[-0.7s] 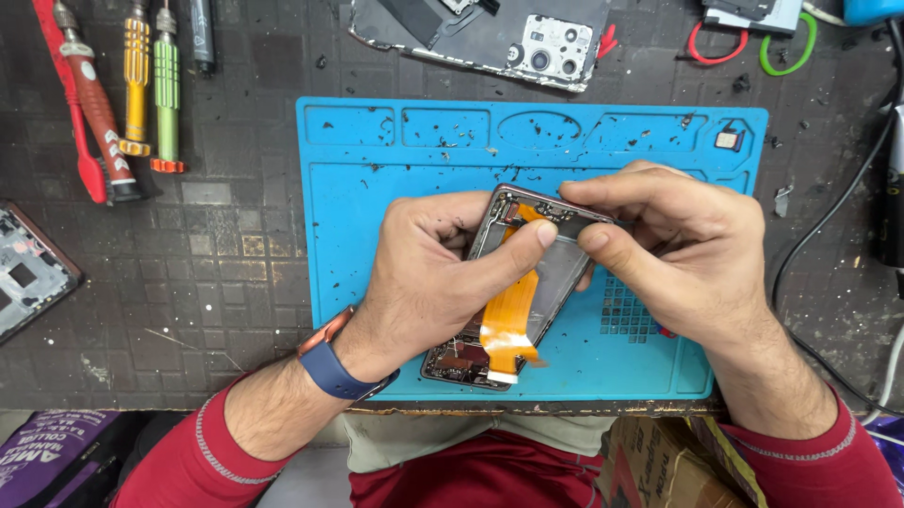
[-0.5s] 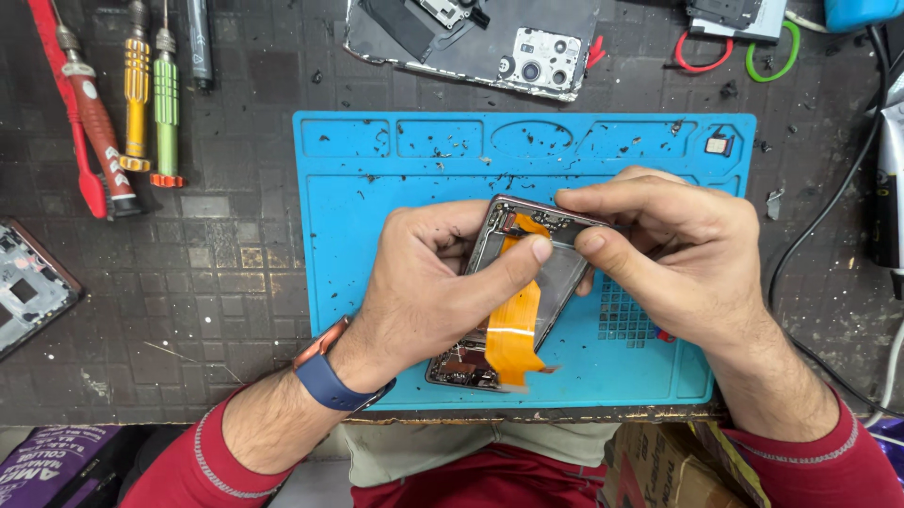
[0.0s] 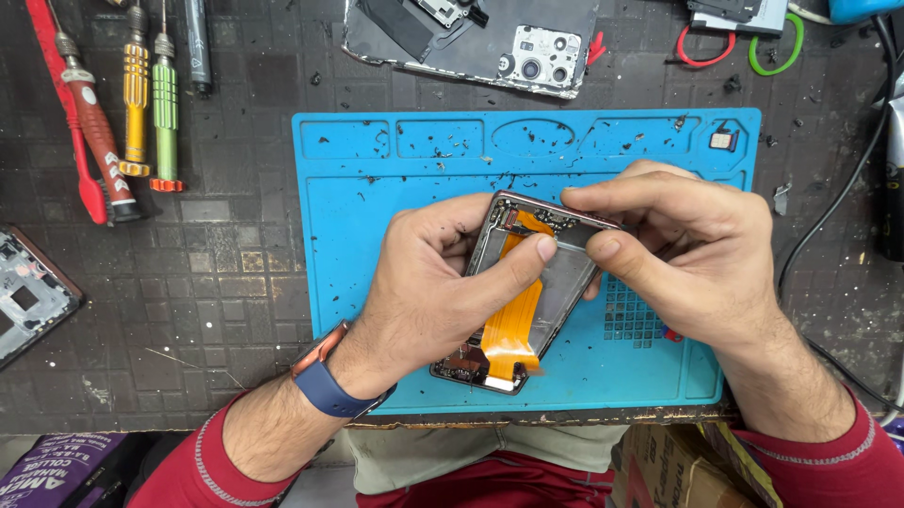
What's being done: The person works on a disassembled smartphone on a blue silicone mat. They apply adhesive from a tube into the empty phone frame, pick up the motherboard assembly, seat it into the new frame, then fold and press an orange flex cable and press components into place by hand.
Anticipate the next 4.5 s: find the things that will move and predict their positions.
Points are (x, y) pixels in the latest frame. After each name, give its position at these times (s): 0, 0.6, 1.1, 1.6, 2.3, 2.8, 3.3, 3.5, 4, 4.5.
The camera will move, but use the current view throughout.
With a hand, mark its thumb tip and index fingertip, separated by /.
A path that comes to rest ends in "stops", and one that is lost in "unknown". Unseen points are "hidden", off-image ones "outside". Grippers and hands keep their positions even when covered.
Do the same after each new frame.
open smartphone frame with orange flex cable: (518, 294) (523, 308) (523, 285) (538, 272) (566, 292) (590, 179) (500, 185) (530, 232) (623, 154) (634, 144)
left hand: (542, 250)/(552, 230) (546, 249)/(557, 190) (536, 244)/(547, 181) (511, 224)/(535, 186) (541, 269)/(555, 210) (407, 232)/(447, 109) (477, 230)/(476, 121) (494, 240)/(519, 169) (518, 265)/(531, 184) (518, 254)/(500, 214)
right hand: (597, 238)/(580, 198) (628, 256)/(622, 215) (610, 225)/(601, 224) (628, 208)/(611, 206) (605, 242)/(606, 230) (745, 175)/(704, 136) (642, 252)/(614, 186) (599, 266)/(592, 181) (663, 191)/(666, 131) (641, 204)/(656, 132)

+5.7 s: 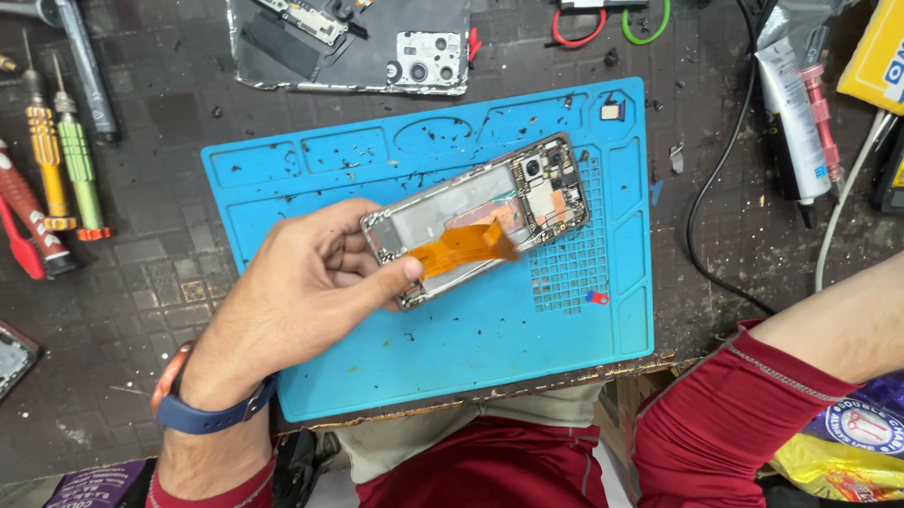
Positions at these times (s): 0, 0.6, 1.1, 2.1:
open smartphone frame with orange flex cable: (476, 220) (478, 224) (488, 218) (487, 279)
left hand: (415, 268)/(408, 229) (418, 259)/(391, 261) (438, 262)/(418, 261) (455, 251)/(458, 214)
right hand: (839, 169)/(899, 146) (824, 170)/(895, 152) (761, 212)/(860, 173) (490, 285)/(561, 200)

